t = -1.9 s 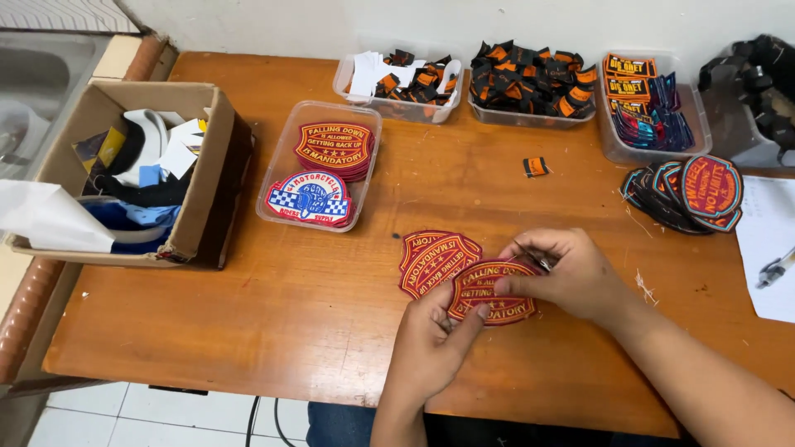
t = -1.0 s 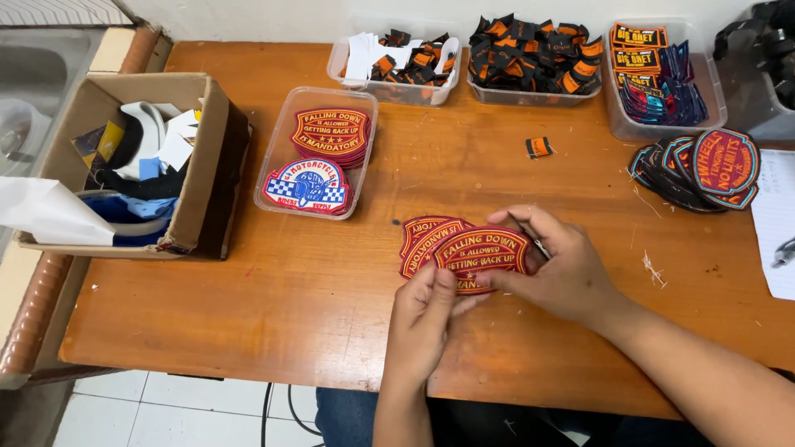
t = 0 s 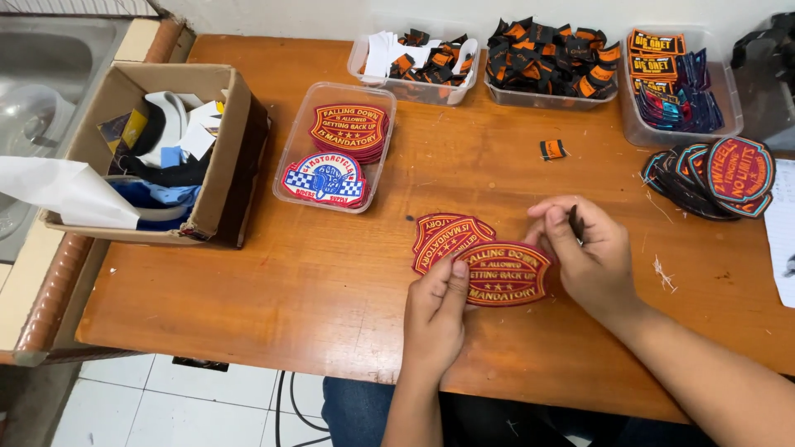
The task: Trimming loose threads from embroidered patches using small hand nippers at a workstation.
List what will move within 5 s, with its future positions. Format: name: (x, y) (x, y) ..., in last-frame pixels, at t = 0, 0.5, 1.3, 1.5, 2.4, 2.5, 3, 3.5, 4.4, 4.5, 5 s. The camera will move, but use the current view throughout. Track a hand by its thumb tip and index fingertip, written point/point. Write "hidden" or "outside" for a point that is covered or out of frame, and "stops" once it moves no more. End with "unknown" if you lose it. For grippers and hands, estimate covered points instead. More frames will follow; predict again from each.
red embroidered patch with gold lettering: (501, 274) (503, 270) (501, 275) (501, 277) (487, 269) (493, 278) (485, 288) (488, 290) (491, 290) stops
small black thread nippers: (575, 226) (562, 249) (571, 244) (564, 252) (563, 249) (562, 248) (528, 263) (505, 262) (504, 262) (503, 261) (510, 264)
left hand: (462, 264)/(464, 296) (397, 262)/(405, 232) (486, 276)/(498, 260) (491, 279)/(501, 278) (478, 276)/(483, 253) (478, 281)/(473, 253) (484, 273)/(486, 249) (494, 277)/(494, 254) (497, 276)/(496, 252) (497, 274)/(498, 253) (502, 277)/(508, 256)
right hand: (551, 211)/(533, 217) (531, 238)/(519, 233) (547, 230)/(527, 226) (523, 240)/(528, 208) (524, 249)/(528, 241) (526, 248)/(524, 238) (531, 271)/(514, 237) (503, 262)/(498, 244) (502, 261)/(496, 250) (502, 261)/(498, 251) (506, 266)/(504, 252)

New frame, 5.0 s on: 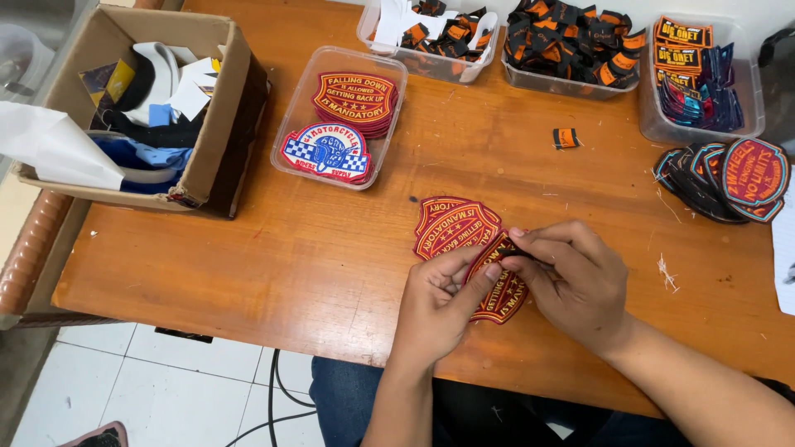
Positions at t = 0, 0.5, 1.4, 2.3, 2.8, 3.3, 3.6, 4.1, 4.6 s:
small black thread nippers: (514, 251) (511, 251) (512, 255) (509, 257) (509, 257) (503, 259) (545, 231) (583, 228) (579, 218)
left hand: (506, 263)/(513, 242) (499, 266)/(501, 233) (494, 276)/(493, 243) (491, 276)/(489, 251) (492, 273)/(491, 263) (489, 276)/(485, 258) (491, 270)/(497, 251) (497, 275)/(494, 259) (497, 275)/(488, 245)
right hand: (510, 252)/(510, 237) (510, 255)/(510, 247) (510, 263)/(515, 243) (508, 263)/(515, 257) (508, 266)/(513, 254) (507, 265)/(508, 254) (543, 243)/(538, 225) (543, 223)/(544, 203) (588, 228)/(562, 210)

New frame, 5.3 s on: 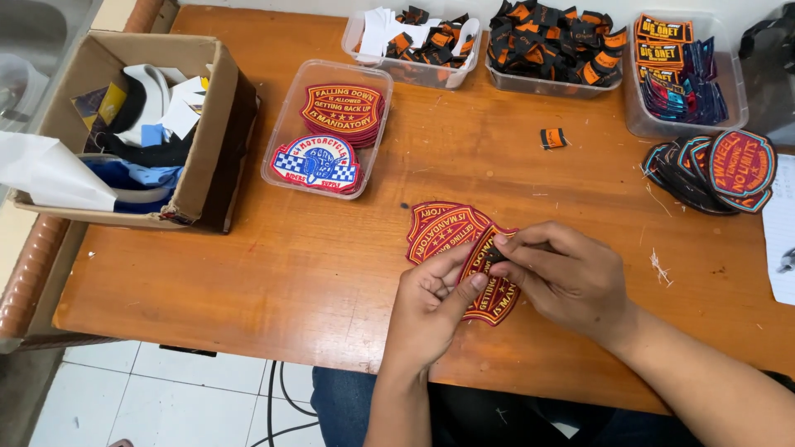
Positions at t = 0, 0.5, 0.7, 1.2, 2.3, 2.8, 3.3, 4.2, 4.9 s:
left hand: (484, 280)/(480, 242) (480, 276)/(478, 259) (482, 275)/(483, 258) (483, 272)/(492, 259) (484, 268)/(500, 260) (483, 267)/(496, 277) (482, 270)/(497, 277) (482, 274)/(471, 288) (481, 277)/(475, 271)
right hand: (495, 266)/(500, 254) (494, 266)/(495, 249) (492, 268)/(494, 250) (492, 270)/(496, 252) (504, 269)/(493, 254) (504, 269)/(496, 251) (508, 280)/(495, 263) (502, 276)/(496, 261) (503, 270)/(495, 260)

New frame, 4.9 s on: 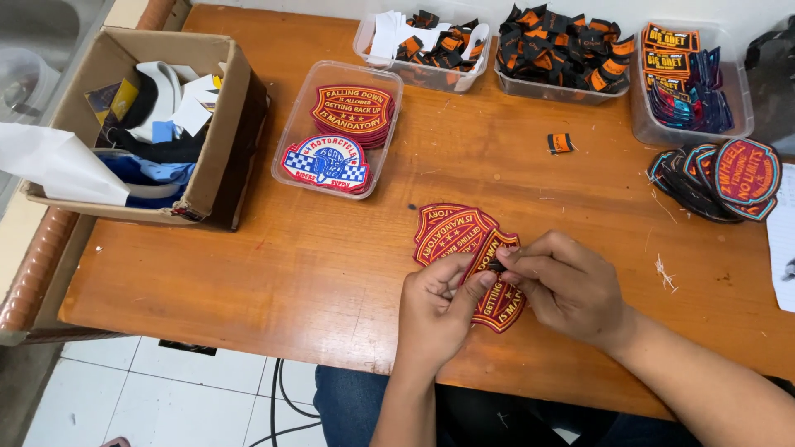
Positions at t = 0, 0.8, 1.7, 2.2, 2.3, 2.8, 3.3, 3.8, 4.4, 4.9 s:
small black thread nippers: (498, 266) (494, 263) (488, 262) (500, 266) (502, 267) (519, 270) (526, 258) (523, 260) (520, 264) (519, 268)
left hand: (489, 278)/(482, 272) (493, 271)/(493, 282) (489, 268)/(496, 284) (492, 274)/(464, 208) (494, 275)/(487, 227) (496, 281)/(475, 269) (492, 276)/(481, 250) (484, 273)/(476, 259) (488, 276)/(479, 261) (484, 279)/(475, 271)

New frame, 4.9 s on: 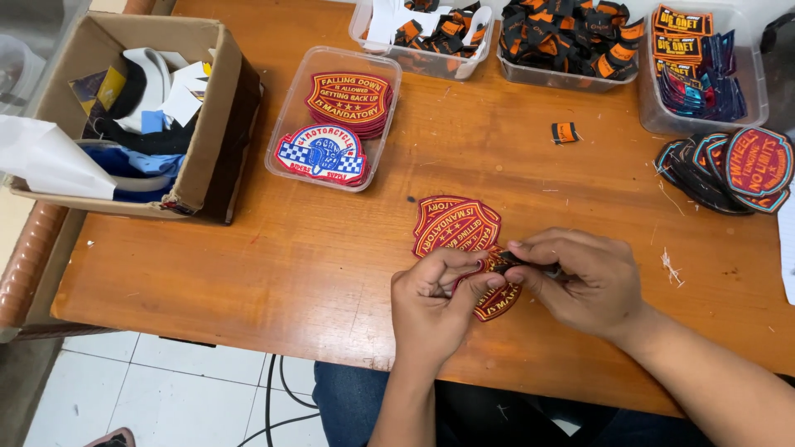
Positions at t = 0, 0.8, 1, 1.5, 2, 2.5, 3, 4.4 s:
small black thread nippers: (524, 263) (510, 272) (508, 271) (504, 274) (500, 272) (499, 272) (523, 254) (525, 257)
right hand: (508, 275)/(515, 257) (513, 284)/(513, 263) (512, 283)/(510, 264) (512, 283)/(506, 266) (510, 282)/(507, 267) (507, 282)/(502, 267) (529, 261)/(524, 252) (522, 269)/(527, 253)

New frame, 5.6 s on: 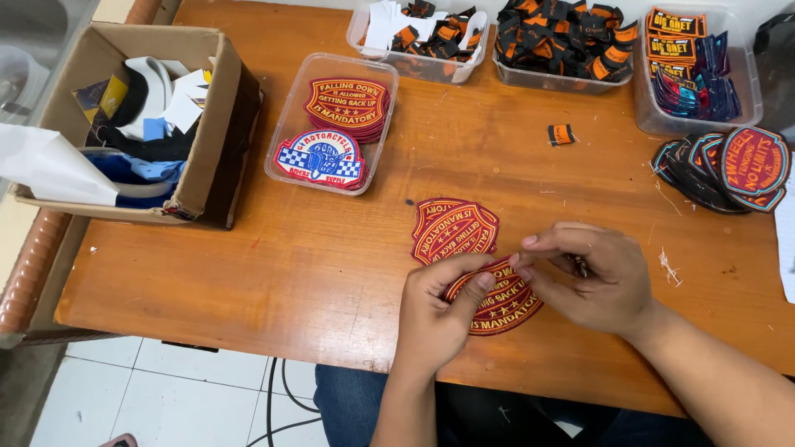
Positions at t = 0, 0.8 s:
small black thread nippers: (575, 263) (539, 260)
left hand: (491, 273)/(496, 265) (502, 278)/(510, 280)
right hand: (518, 269)/(528, 243) (559, 241)/(563, 254)

